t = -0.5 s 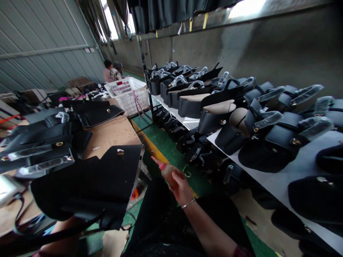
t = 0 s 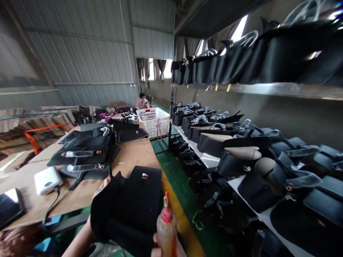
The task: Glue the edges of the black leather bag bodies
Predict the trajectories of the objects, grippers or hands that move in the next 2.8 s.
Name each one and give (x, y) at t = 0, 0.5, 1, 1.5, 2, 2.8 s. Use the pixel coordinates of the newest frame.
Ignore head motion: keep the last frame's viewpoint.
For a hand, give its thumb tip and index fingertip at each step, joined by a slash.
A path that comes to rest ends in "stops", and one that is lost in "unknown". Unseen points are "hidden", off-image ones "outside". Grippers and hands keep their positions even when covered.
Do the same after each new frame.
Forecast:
black leather bag body: hidden (129, 216) (128, 210) (136, 182) (142, 181) (143, 182)
glue squeeze bottle with red nozzle: (176, 217) (163, 227) (163, 221) (181, 216) (198, 212) (191, 199)

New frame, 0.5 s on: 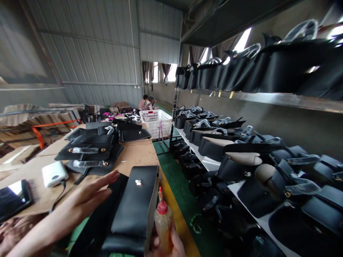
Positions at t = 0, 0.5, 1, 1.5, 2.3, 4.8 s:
black leather bag body: (131, 211) (132, 203) (140, 178) (144, 179) (145, 180) hidden
glue squeeze bottle with red nozzle: (163, 223) (164, 218) (181, 214) (198, 211) (191, 199) (189, 207)
left hand: (117, 194)/(121, 177) (131, 193)/(135, 192) (124, 163)/(128, 158) (125, 180)/(126, 178) (128, 177)/(131, 175) unknown

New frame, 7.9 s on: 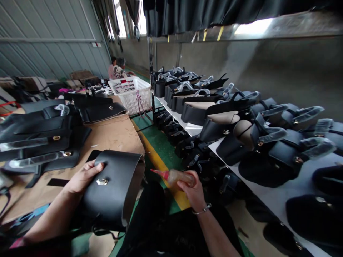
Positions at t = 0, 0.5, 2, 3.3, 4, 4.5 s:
black leather bag body: (114, 189) (108, 137) (126, 142) (129, 144) stops
glue squeeze bottle with red nozzle: (178, 178) (183, 184) (175, 149) (172, 159) (172, 155) (169, 169)
left hand: (106, 163)/(106, 163) (85, 125)/(80, 128) (118, 144)/(120, 148) (121, 145)/(121, 150) stops
right hand: (177, 182)/(184, 175) (183, 187)/(189, 179) (173, 152)/(180, 147) (172, 161)/(176, 156) (172, 157)/(177, 152) (170, 171)/(174, 166)

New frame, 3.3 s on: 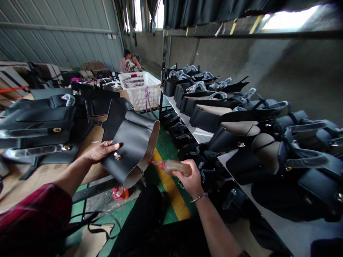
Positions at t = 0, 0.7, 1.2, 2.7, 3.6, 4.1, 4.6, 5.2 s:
black leather bag body: (130, 145) (131, 145) (130, 146) (127, 147) (116, 155) (114, 157) (113, 161) (112, 163)
glue squeeze bottle with red nozzle: (175, 168) (176, 163) (171, 179) (169, 184) (168, 187) (171, 183) (173, 183) (168, 185)
left hand: (121, 146)/(121, 151) (122, 147)/(122, 151) (121, 148)/(122, 151) (119, 152)/(118, 153) (113, 158)/(111, 161) (106, 163)/(106, 167) (100, 172)/(102, 175) (100, 175)/(101, 177)
right hand: (175, 171)/(181, 165) (176, 166)/(182, 161) (171, 181)/(177, 176) (169, 186)/(176, 181) (169, 187)/(175, 183) (169, 185)/(177, 181) (172, 185)/(179, 181) (169, 185)/(175, 182)

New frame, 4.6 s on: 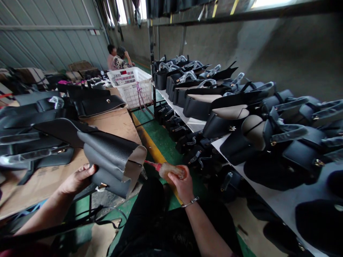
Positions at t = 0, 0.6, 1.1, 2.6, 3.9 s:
glue squeeze bottle with red nozzle: (170, 171) (165, 173) (169, 174) (167, 181) (171, 170)
left hand: (97, 168)/(99, 172) (96, 171)/(99, 173) (98, 169)/(102, 171) (102, 168)/(108, 172) (100, 169)/(106, 172)
right hand: (169, 173)/(175, 169) (166, 174)/(172, 171) (167, 176)/(174, 170) (167, 184)/(174, 177) (170, 173)/(176, 165)

